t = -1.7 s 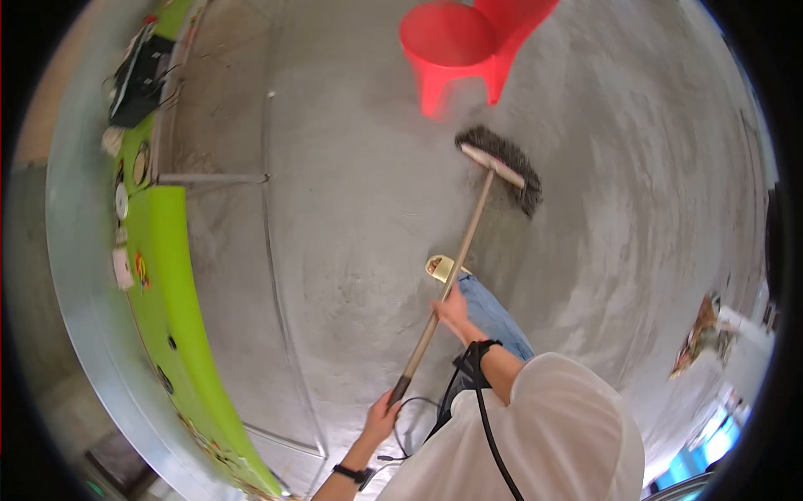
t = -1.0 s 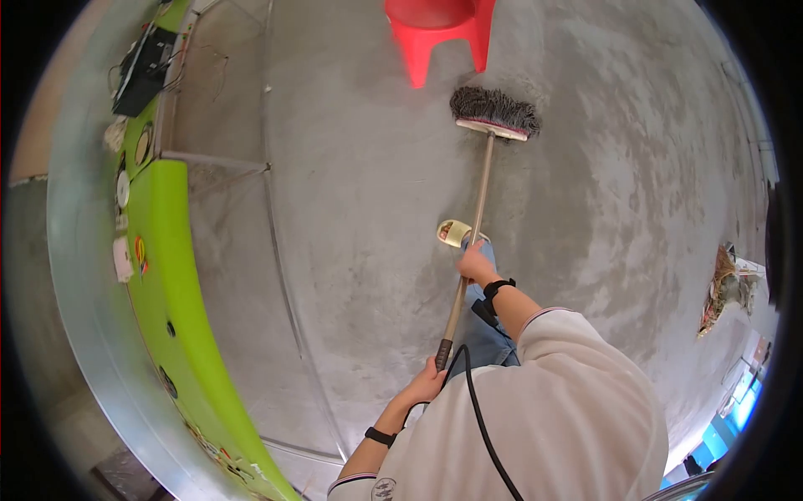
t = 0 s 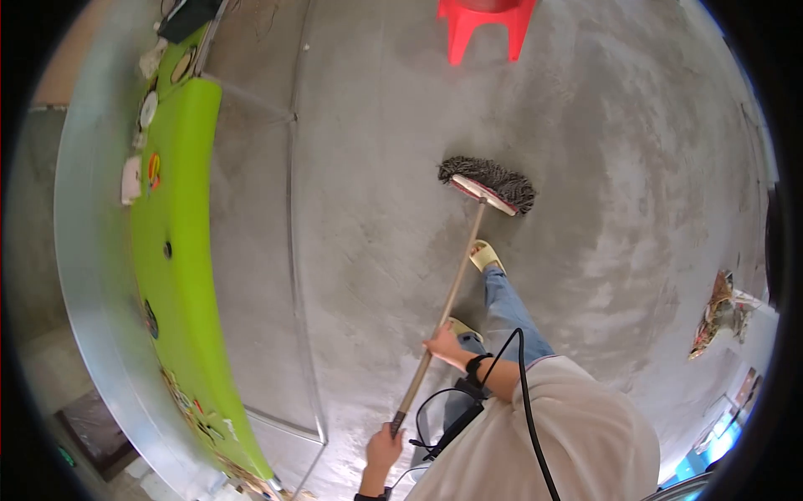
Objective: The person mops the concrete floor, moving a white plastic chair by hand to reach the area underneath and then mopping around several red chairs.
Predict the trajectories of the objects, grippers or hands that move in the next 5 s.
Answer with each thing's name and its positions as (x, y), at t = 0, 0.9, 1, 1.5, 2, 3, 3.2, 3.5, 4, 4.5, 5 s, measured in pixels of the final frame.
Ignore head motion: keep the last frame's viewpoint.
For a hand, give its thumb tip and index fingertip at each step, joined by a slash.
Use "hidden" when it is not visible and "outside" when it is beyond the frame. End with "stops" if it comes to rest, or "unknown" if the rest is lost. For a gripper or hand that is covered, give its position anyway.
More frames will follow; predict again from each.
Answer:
wooden-handled string mop: (460, 271) (454, 250) (432, 278) (374, 336) (371, 277) (332, 229) (330, 292) (341, 321) (336, 232) (327, 129) (326, 150)
left hand: (403, 431)/(393, 431) (354, 414)/(351, 405) (329, 438)/(327, 432) (316, 496)/(316, 491) (320, 434)/(321, 432) (245, 374)/(246, 377) (249, 428)/(250, 428) (280, 462)/(280, 457) (269, 367)/(272, 368) (276, 212)/(279, 224) (261, 256)/(263, 262)
right hand: (426, 343)/(448, 325) (399, 327)/(429, 309) (373, 360)/(399, 341) (332, 432)/(347, 413) (319, 360)/(333, 333) (283, 331)/(291, 324) (258, 366)/(269, 369) (283, 407)/(289, 408) (285, 324)/(287, 317) (482, 288)/(482, 280) (393, 226)/(392, 218)

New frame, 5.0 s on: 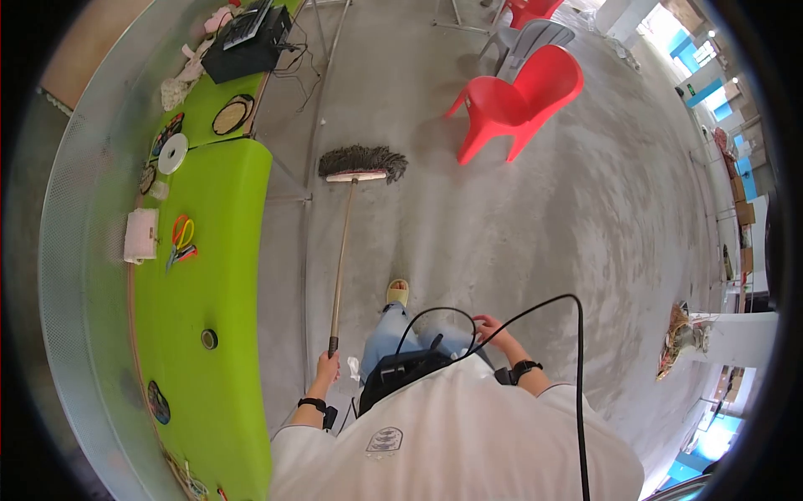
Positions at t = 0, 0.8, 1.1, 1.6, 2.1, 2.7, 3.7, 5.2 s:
wooden-handled string mop: (345, 232) (348, 238) (354, 242) (362, 252) stops
left hand: (338, 353)/(338, 359) (334, 340)/(337, 342) (355, 321)/(370, 317) (421, 363)/(427, 357) (418, 409)/(416, 407) (404, 428)/(408, 420) (387, 354)/(380, 356) (369, 356)/(359, 354)
right hand: (480, 327)/(475, 320) (501, 312)/(497, 308) (515, 279)/(508, 274) (534, 281)/(529, 276) (549, 312)/(544, 309) (469, 309)/(461, 305) (530, 317)/(528, 315) (480, 286)/(471, 280)

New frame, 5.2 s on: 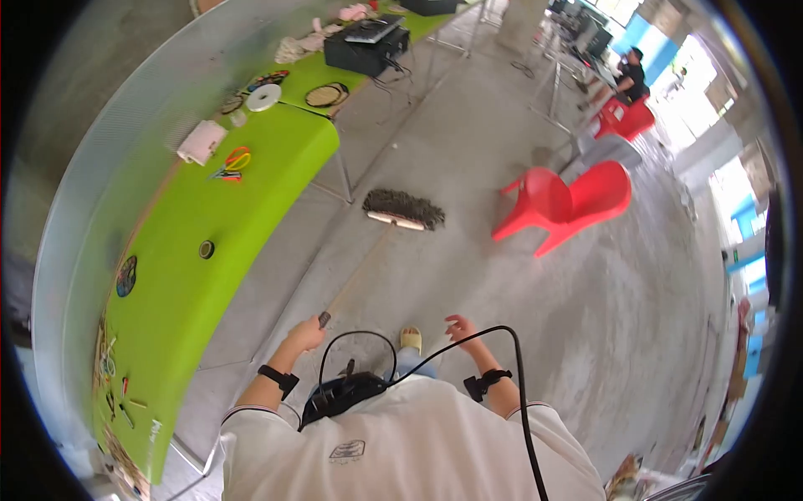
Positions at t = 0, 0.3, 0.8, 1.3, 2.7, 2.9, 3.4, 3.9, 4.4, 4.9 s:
wooden-handled string mop: (371, 253) (361, 267) (310, 364) (330, 366) (408, 251) (381, 261) (395, 249) (472, 181) (475, 167) (405, 198)
left hand: (326, 331)/(319, 326) (308, 355)/(301, 347) (226, 459)/(223, 440) (246, 471)/(244, 452) (321, 310)/(326, 293) (289, 328)/(291, 311) (309, 357)/(309, 345) (434, 243)/(429, 235) (442, 199)/(436, 198) (327, 232)/(328, 232)
right hand: (450, 329)/(446, 321) (428, 370)/(426, 368) (276, 384)/(284, 389) (291, 407)/(291, 407) (412, 316)/(406, 316) (353, 292)/(346, 303) (343, 318)/(342, 319) (462, 232)/(460, 227) (512, 238)/(508, 239) (366, 218)/(360, 229)

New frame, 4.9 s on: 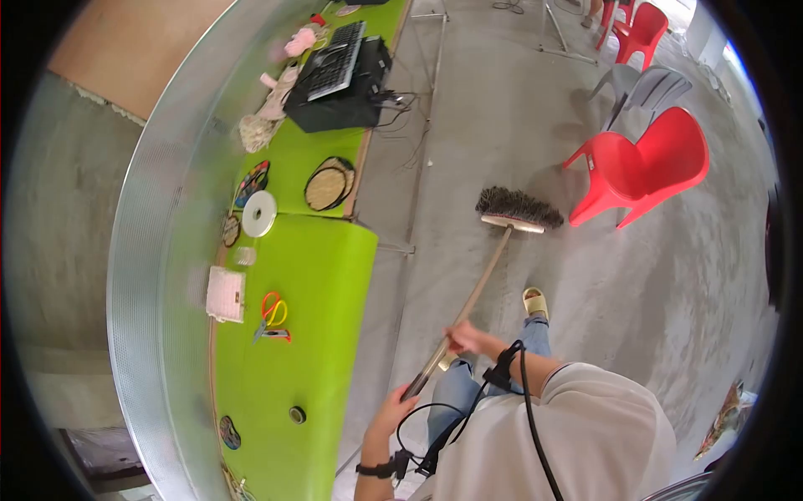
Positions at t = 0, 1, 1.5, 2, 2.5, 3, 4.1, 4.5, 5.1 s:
wooden-handled string mop: (484, 278) (474, 177) (513, 93) (479, 148) (480, 177) (483, 69) (473, 137) (482, 146) (521, 60)
left hand: (420, 399)/(420, 390) (463, 277)/(462, 277) (514, 155)/(513, 160) (448, 253)/(447, 252) (477, 272)/(475, 279) (484, 124)/(486, 132) (447, 224)/(438, 233) (445, 225)/(435, 224) (512, 100)/(507, 105)
right hand: (449, 323)/(447, 337) (481, 240)/(479, 239) (637, 229)/(634, 226) (548, 216)/(543, 216) (485, 258)/(487, 260) (504, 134)/(503, 139) (454, 184)/(454, 199) (454, 194)/(456, 200) (567, 117)/(565, 118)

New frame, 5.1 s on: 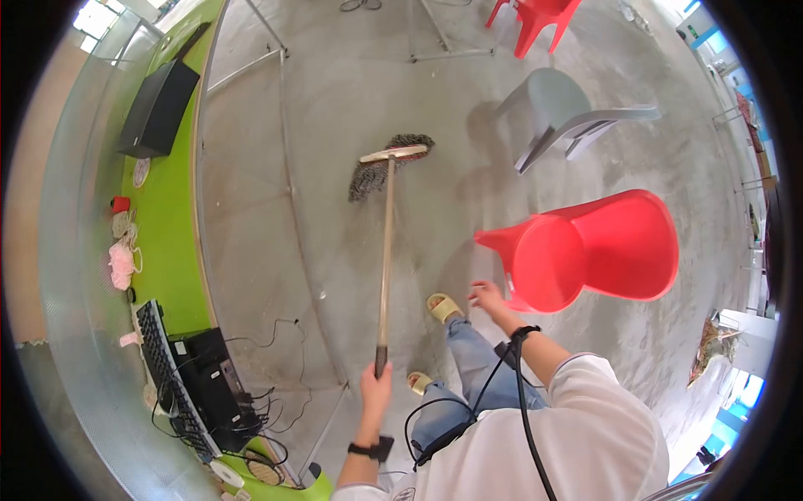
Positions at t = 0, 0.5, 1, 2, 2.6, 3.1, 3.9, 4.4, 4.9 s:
wooden-handled string mop: (388, 225) (420, 207) (429, 381) (455, 249) (474, 205) (444, 378) (452, 485) (451, 455) (449, 432)
left hand: (389, 366)/(384, 370) (424, 328)/(411, 325) (419, 497)/(411, 495) (466, 392)/(457, 394) (450, 323)/(442, 330) (405, 466)/(396, 463) outside outside (467, 484)/(459, 478)
right hand: (474, 292)/(470, 286) (545, 314)/(541, 309) (411, 425)/(424, 420) (453, 314)/(454, 305) (585, 339)/(583, 329) (541, 409)/(543, 394) (502, 488)/(498, 481) (451, 497)/(455, 492) (510, 470)/(508, 462)

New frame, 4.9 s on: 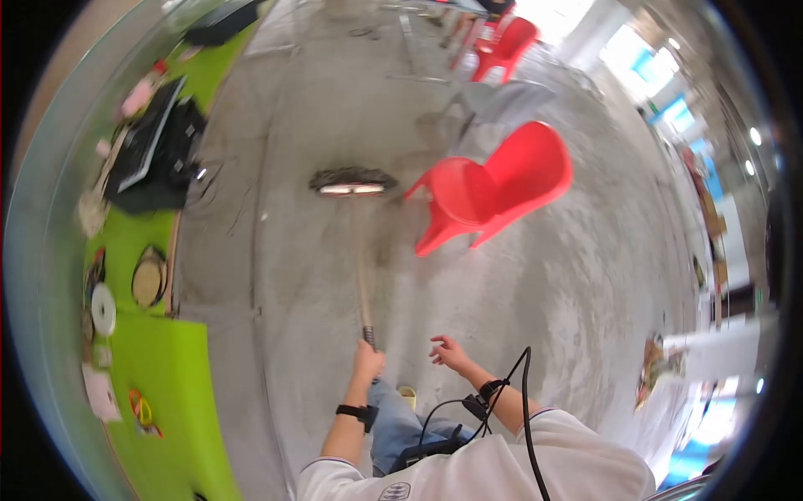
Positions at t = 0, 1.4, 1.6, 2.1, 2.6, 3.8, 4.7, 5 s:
wooden-handled string mop: (360, 244) (603, 438) (616, 444) (587, 459) (612, 459) (653, 474) (644, 477) (628, 492)
left hand: (378, 356)/(367, 349) (613, 447)/(616, 452) (626, 453)/(627, 460) (567, 446)/(559, 447) (585, 453)/(585, 453) (640, 477)/(640, 477) (634, 481)/(631, 483) outside
right hand: (433, 350)/(430, 341) (579, 463)/(589, 441) (594, 457)/(596, 447) (603, 484)/(605, 476) (626, 484)/(628, 478) (656, 494)/(656, 492) (648, 496)/(646, 495) outside

